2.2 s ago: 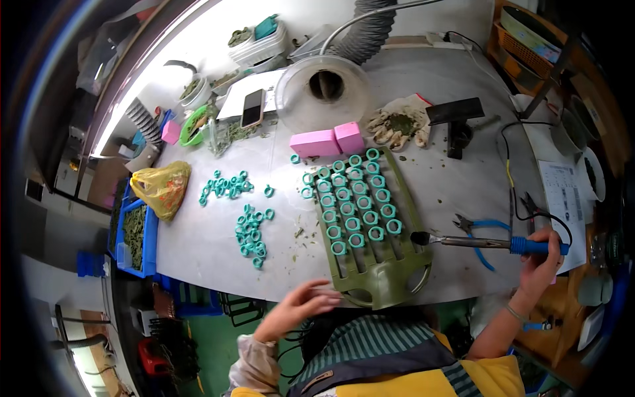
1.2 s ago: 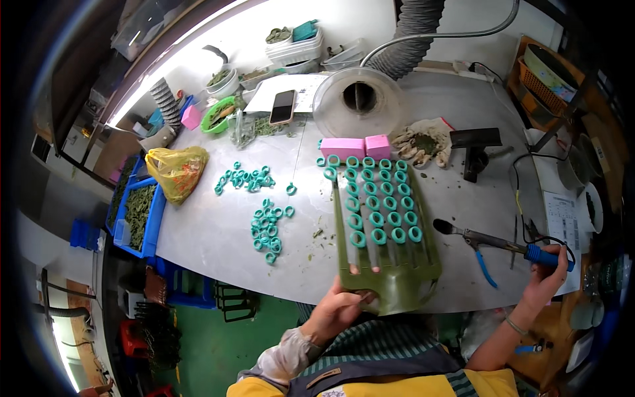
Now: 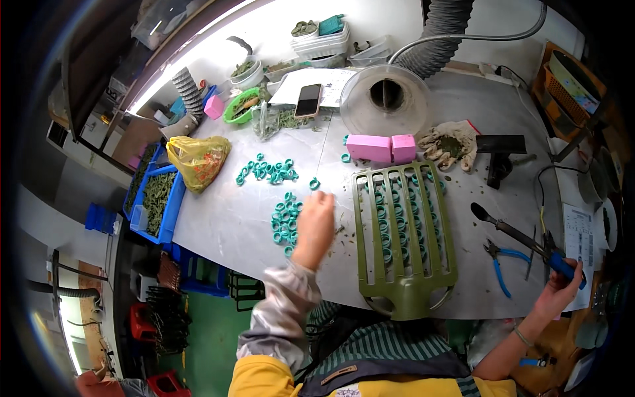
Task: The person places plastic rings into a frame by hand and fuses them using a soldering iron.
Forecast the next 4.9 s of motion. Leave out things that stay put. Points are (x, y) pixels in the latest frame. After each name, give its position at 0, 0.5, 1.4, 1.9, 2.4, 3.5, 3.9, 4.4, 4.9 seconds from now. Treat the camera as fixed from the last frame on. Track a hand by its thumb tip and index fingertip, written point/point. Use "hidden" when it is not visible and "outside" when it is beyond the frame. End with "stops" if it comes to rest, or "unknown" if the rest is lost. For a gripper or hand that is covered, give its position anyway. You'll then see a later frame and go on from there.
blue-handled soldering iron: (531, 243) (499, 235) (435, 199) (442, 210) (443, 213) (459, 213) (456, 217) (464, 219) (463, 202)
teal plastic ring: (314, 212) (315, 217) (369, 172) stops
teal plastic ring: hidden hidden hidden hidden (306, 178) (388, 173) stops
teal plastic ring: (315, 184) (315, 184) (315, 184) (315, 184) (315, 184) (315, 184) (312, 183) (328, 177) (403, 170)
left hand: (331, 211)/(334, 196) (323, 222)/(321, 214) (370, 179)/(375, 167) (339, 161)/(336, 153) (309, 176)/(305, 178) (386, 174)/(386, 160) (318, 189)/(314, 183) (333, 183)/(335, 174) (402, 177)/(408, 163)
right hand: (581, 269)/(572, 262) (556, 241)/(541, 243) (479, 201)/(463, 205) (495, 208)/(478, 215) (497, 211)/(481, 216) (505, 216)/(490, 220) (510, 219)/(492, 224) (517, 223)/(501, 227) (506, 210)/(491, 213)

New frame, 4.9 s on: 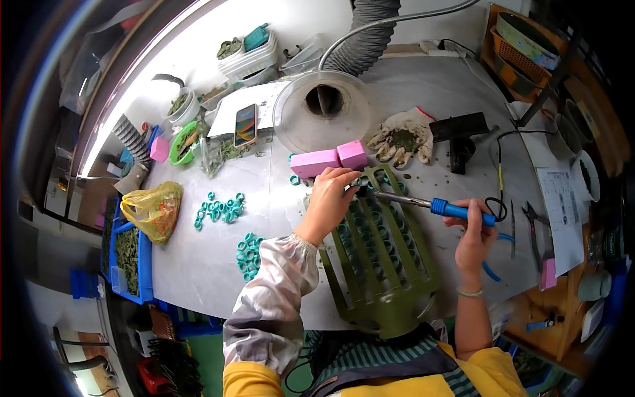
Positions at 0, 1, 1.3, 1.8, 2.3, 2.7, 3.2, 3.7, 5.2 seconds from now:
blue-handled soldering iron: (427, 203) (432, 224) (430, 225) (436, 224) (449, 206) (442, 198) (451, 214) (425, 222) (413, 231)
teal plastic ring: hidden hidden hidden (254, 199) (348, 176) (370, 175) stops
teal plastic ring: hidden hidden hidden hidden hidden hidden hidden (282, 203) (322, 210)
left hand: (356, 189)/(359, 173) (240, 212)/(239, 204) (244, 197)/(245, 198) (255, 194)/(256, 202) (354, 182)/(355, 168) (369, 181)/(372, 167) (273, 166)/(267, 166) (286, 206)/(283, 199) (267, 216)/(269, 210)
right hand: (477, 202)/(460, 208) (501, 211)/(483, 219) (499, 209)/(482, 220) (502, 211)/(485, 220) (503, 204)/(487, 210) (488, 197)/(471, 204) (507, 209)/(490, 216) (483, 211)/(465, 219) (472, 213)/(455, 224)

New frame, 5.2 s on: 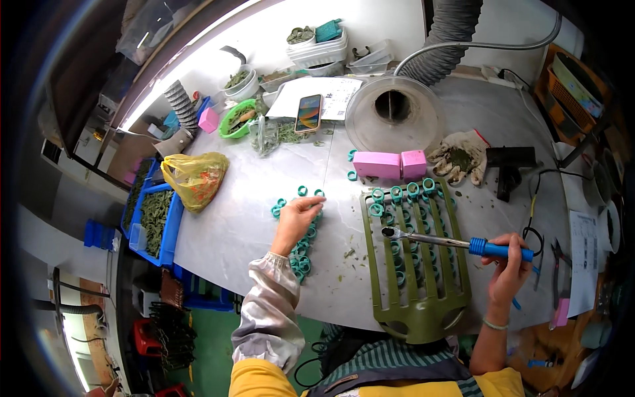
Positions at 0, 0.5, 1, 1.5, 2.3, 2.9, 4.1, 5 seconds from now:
blue-handled soldering iron: (461, 244) (464, 244) (470, 235) (476, 239) (481, 245) (479, 232) (499, 237) (498, 248)
teal plastic ring: (319, 194) (319, 194) (319, 194) (319, 194) (321, 197) (411, 206) hidden hidden
teal plastic ring: (303, 191) (303, 191) (303, 191) (303, 191) (303, 191) (303, 191) (420, 202) hidden
left hand: (317, 204)/(320, 199) (332, 224)/(336, 219) (390, 217)/(396, 203) (387, 206)/(389, 194) (328, 206)/(322, 194) (411, 212)/(417, 198) (417, 210)/(424, 198) (290, 199)/(280, 192)
right hand: (515, 238)/(498, 245) (519, 238)/(502, 246) (518, 235)/(501, 240) (525, 238)/(510, 243) (532, 244)/(516, 250) (517, 236)/(503, 240) (544, 244)/(529, 245) (538, 252)/(526, 255)

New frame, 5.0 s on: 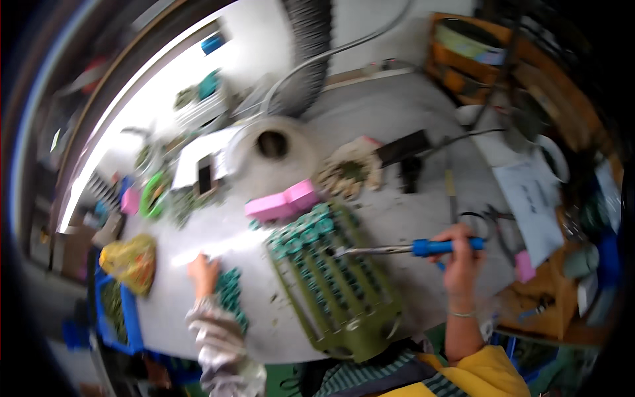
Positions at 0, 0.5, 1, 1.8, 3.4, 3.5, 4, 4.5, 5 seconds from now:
blue-handled soldering iron: (409, 248) (410, 254) (397, 257) (392, 260) (372, 271) (374, 271) (381, 267) (385, 258) (389, 260)
teal plastic ring: hidden hidden hidden (243, 265) (284, 265) stops
teal plastic ring: hidden hidden hidden hidden (240, 278) (240, 279) (242, 280) (298, 263) (307, 257)
left hand: (215, 261)/(205, 257) (208, 257)/(202, 261) (214, 264)/(210, 269) (248, 267)/(240, 261) (244, 275)/(236, 275) (243, 277)/(238, 277) (241, 283)/(242, 270) (298, 271)/(299, 255) (303, 265)/(305, 251)
right hand: (457, 234)/(445, 242) (448, 238)/(437, 245) (439, 239)/(429, 246) (452, 236)/(437, 249) (426, 245)/(412, 258) (429, 246)/(414, 258) (437, 241)/(423, 255) (437, 238)/(422, 249) (440, 240)/(427, 251)

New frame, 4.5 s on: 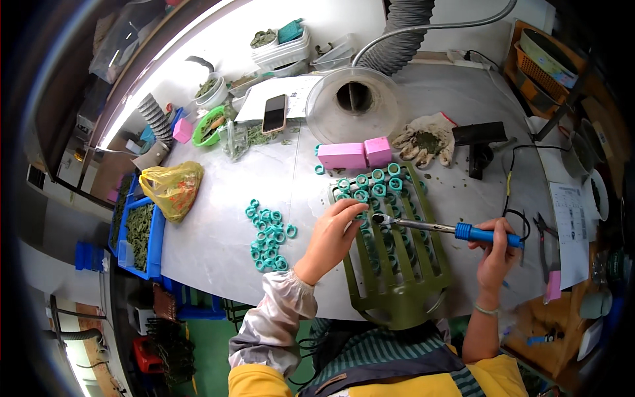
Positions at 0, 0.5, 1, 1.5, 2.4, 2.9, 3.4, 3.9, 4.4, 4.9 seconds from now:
blue-handled soldering iron: (449, 229) (453, 232) (453, 236) (467, 231) (466, 236) (471, 236) (476, 225) (486, 233) (472, 238) (472, 239)
teal plastic ring: (291, 231) (291, 231) (291, 224) (347, 213) (383, 204) stops
left hand: (360, 222)/(367, 206) (365, 218)/(372, 204) (294, 229)/(293, 218) (350, 221)/(352, 206) (289, 197)/(285, 189) (296, 210)/(299, 202) (399, 209)/(406, 193) (387, 195)/(390, 181) (271, 215)/(270, 214) (268, 212)/(272, 208)
right hand: (500, 223)/(484, 230) (501, 226)/(488, 233) (510, 226)/(493, 236) (519, 227)/(503, 233) (521, 227)/(505, 235) (526, 229)/(509, 238) (522, 226)/(507, 230) (538, 231)/(521, 238) (529, 230)/(514, 236) (531, 230)/(514, 238)

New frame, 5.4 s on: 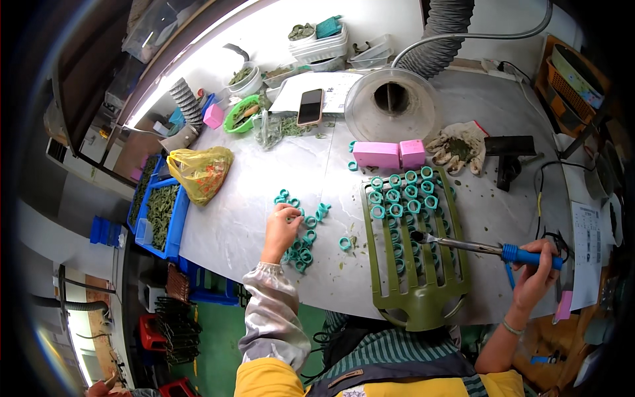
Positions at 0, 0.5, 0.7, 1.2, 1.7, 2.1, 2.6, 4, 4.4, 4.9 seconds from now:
blue-handled soldering iron: (491, 249) (469, 247) (466, 246) (458, 244) (468, 256) (479, 249) (476, 247) (486, 257) (493, 255) (487, 244)
teal plastic ring: (299, 213) (361, 234) (372, 231) (376, 230) (377, 228) (377, 228) (377, 228) (377, 228) (377, 228) hidden
teal plastic ring: hidden hidden hidden hidden (310, 233) (381, 228) (400, 228) (398, 225) (398, 225) hidden
teal plastic ring: (344, 243) (344, 243) (344, 243) (344, 243) (344, 243) (344, 243) (344, 243) (332, 243) (357, 234) (418, 224)
left hand: (300, 217)/(299, 213) (365, 242)/(370, 228) (375, 239)/(380, 224) (379, 238)/(385, 223) (314, 237)/(311, 231) (380, 239)/(386, 222) (398, 234)/(407, 220) (338, 243)/(334, 239) (362, 241)/(366, 225) (416, 230)/(424, 216)
right hand: (548, 246)/(531, 253) (522, 239)/(507, 247) (517, 240)/(500, 247) (503, 238)/(489, 247) (523, 244)/(506, 254) (529, 245)/(515, 252) (521, 242)/(505, 250) (539, 249)/(523, 258) (545, 252)/(529, 259) (531, 243)/(517, 248)

